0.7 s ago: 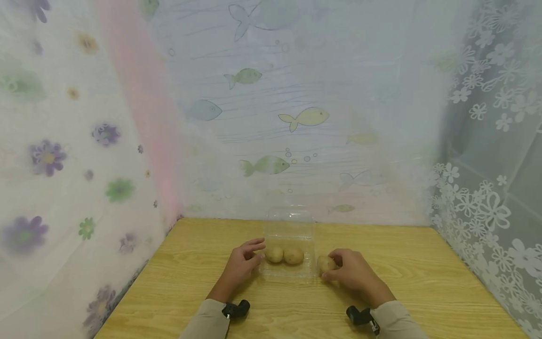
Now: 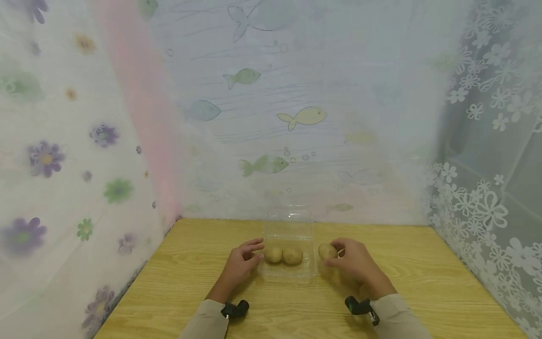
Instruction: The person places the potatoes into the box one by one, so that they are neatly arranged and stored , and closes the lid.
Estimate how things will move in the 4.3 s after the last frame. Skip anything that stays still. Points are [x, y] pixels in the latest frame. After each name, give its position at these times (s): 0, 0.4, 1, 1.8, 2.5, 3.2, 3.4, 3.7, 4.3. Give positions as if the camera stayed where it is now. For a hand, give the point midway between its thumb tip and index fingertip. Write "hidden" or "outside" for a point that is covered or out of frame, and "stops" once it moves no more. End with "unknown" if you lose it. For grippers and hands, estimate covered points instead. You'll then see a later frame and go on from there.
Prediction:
yellow potato: [328, 252] [328, 245] [321, 235] [299, 237] [292, 245] [288, 249] [286, 250] [283, 252] [276, 254]
right hand: [323, 253] [323, 245] [317, 235] [296, 235] [288, 244] [284, 248] [282, 249] [280, 251] [272, 254]

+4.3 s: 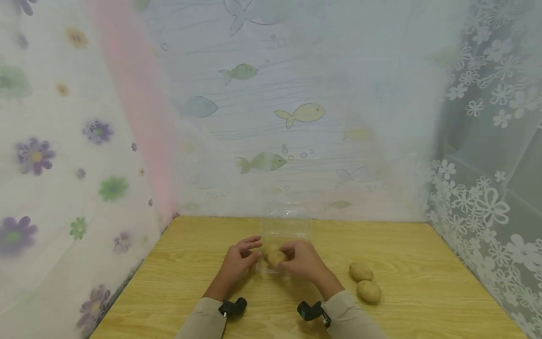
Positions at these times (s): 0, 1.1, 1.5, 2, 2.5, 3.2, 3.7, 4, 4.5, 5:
yellow potato: [277, 259] [273, 264] [273, 265] [273, 265] [276, 272] stops

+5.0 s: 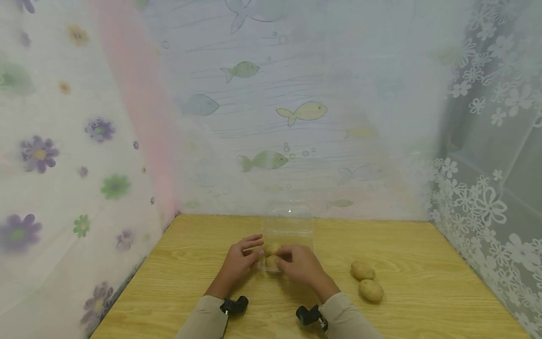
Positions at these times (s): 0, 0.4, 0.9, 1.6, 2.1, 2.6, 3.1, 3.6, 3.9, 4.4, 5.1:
right hand: [273, 257] [276, 252] [285, 246] [317, 253] [342, 243] [353, 247] [355, 251] [354, 257] [352, 259] [353, 261] [355, 264]

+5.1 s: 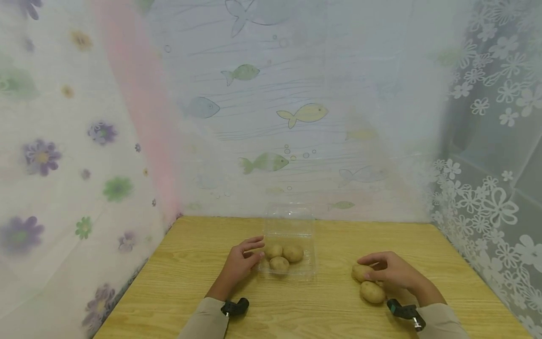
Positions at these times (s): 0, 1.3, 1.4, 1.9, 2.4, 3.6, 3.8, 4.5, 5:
yellow potato: [363, 273] [363, 273] [363, 273] [364, 269] [359, 265] [351, 248] [349, 245] [341, 237] [333, 235]
right hand: [358, 267] [360, 268] [361, 268] [361, 264] [358, 259] [350, 244] [347, 242] [340, 234] [331, 233]

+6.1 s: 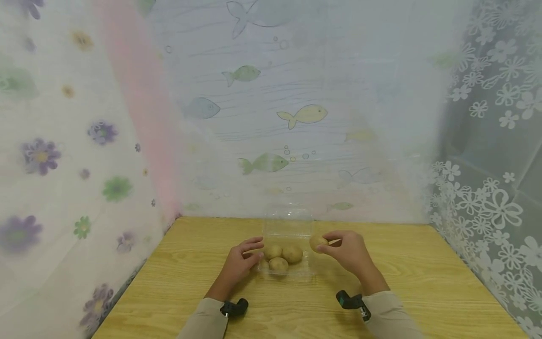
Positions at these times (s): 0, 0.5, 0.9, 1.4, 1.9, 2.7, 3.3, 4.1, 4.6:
yellow potato: [319, 244] [312, 248] [310, 250] [308, 250] [306, 252] [305, 255] [305, 257] stops
right hand: [316, 242] [308, 246] [305, 247] [303, 248] [301, 252] [301, 250] [301, 252] [301, 255] [302, 257]

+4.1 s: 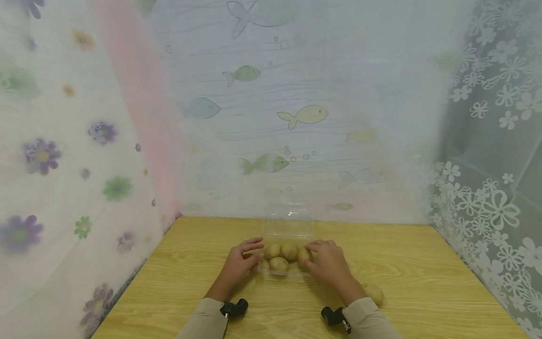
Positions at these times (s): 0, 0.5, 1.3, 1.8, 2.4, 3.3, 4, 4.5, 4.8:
right hand: [301, 254] [302, 256] [301, 256] [302, 257] [301, 256] [321, 253] [345, 256] [357, 257] [365, 260]

